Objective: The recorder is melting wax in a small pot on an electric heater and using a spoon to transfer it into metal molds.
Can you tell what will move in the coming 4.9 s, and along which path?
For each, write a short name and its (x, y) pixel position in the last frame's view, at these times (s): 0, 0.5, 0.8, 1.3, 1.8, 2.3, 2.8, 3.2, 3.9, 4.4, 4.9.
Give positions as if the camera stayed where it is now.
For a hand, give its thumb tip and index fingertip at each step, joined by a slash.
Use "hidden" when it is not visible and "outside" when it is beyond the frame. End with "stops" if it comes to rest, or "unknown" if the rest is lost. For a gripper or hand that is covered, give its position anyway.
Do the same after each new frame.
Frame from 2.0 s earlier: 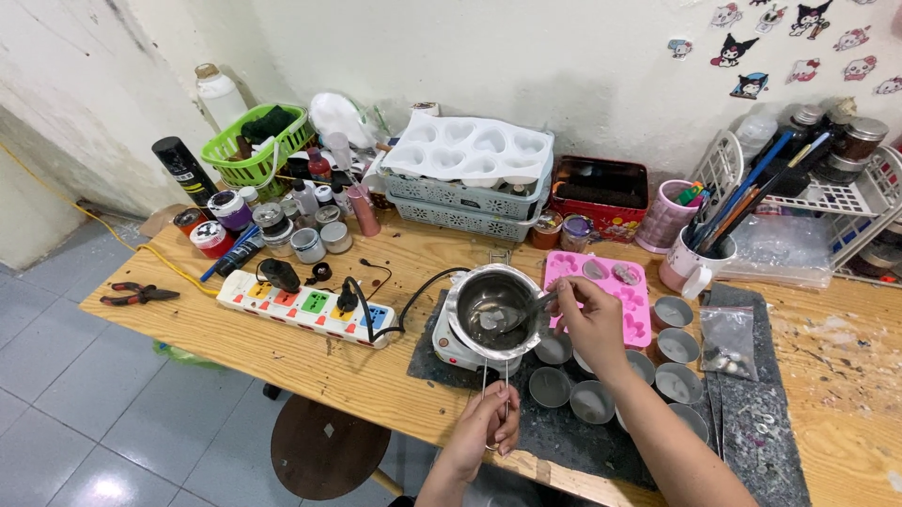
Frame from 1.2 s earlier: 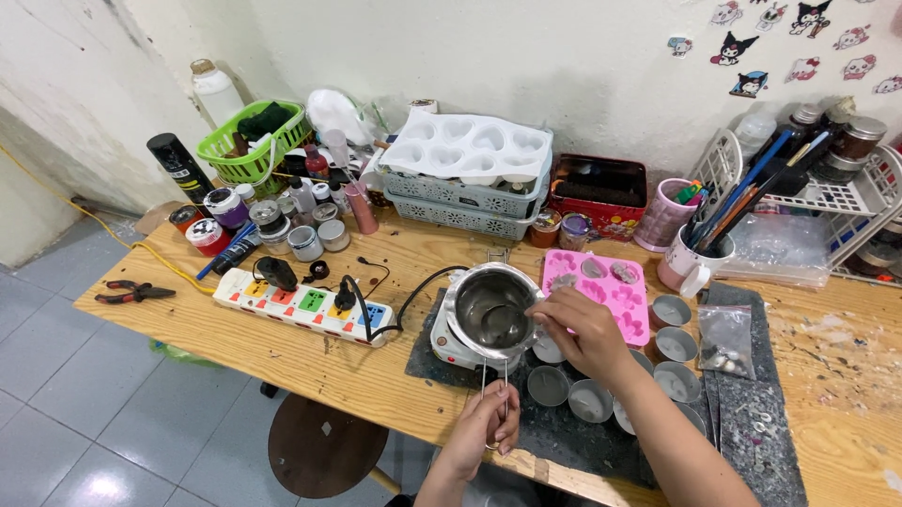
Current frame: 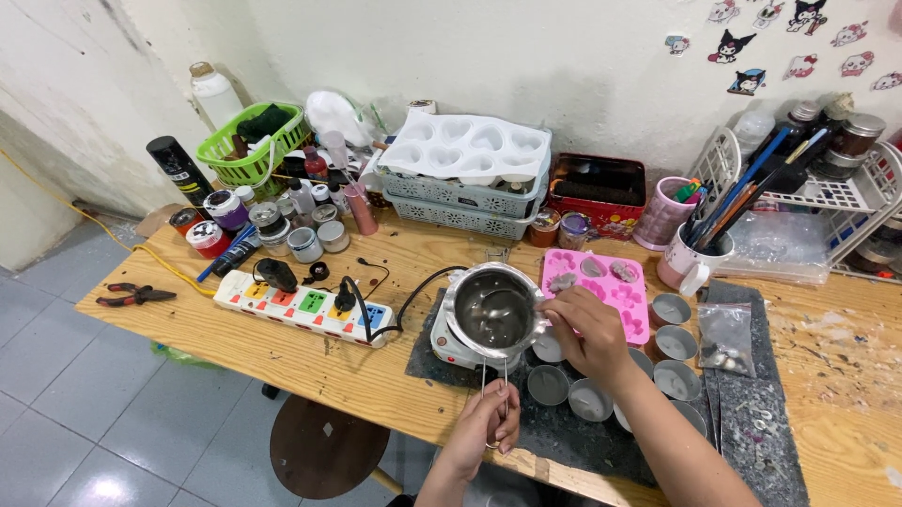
metal spoon: (519, 315) (519, 304) (516, 314) (516, 311) (518, 320) (522, 307) (525, 308) (522, 296) (521, 302) (523, 308) (523, 310)
right hand: (545, 311)/(543, 305) (542, 307)/(540, 301) (549, 292)/(539, 291) (553, 300)/(547, 296) (538, 317)/(537, 311) (540, 314)/(541, 307) (572, 281)/(558, 285) (549, 305)/(546, 296) (542, 314)/(539, 305) (546, 312)/(545, 304) (563, 288)/(551, 289)

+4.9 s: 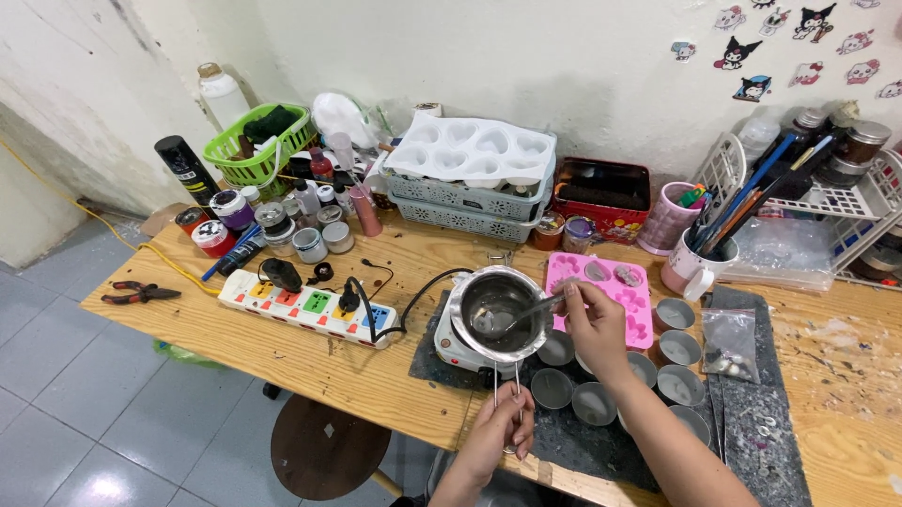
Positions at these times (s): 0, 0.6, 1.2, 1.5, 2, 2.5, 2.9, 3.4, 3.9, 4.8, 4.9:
right hand: (567, 291)/(555, 292) (548, 313)/(545, 307) (550, 311)/(545, 307) (569, 289)/(555, 293) (569, 294)/(562, 289) (553, 316)/(548, 305) (561, 294)/(549, 297) (582, 284)/(566, 284) (557, 309)/(555, 300) (567, 293)/(556, 290) (566, 294)/(556, 290)

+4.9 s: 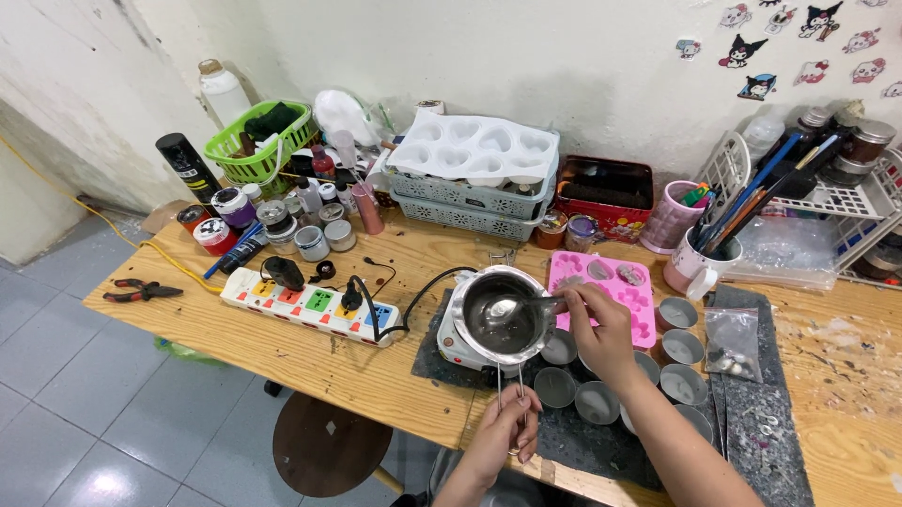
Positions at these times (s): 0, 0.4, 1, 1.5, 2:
right hand: (568, 294)/(558, 290) (557, 314)/(554, 306) (571, 294)/(562, 291) (557, 313)/(556, 307) (548, 325)/(548, 318)

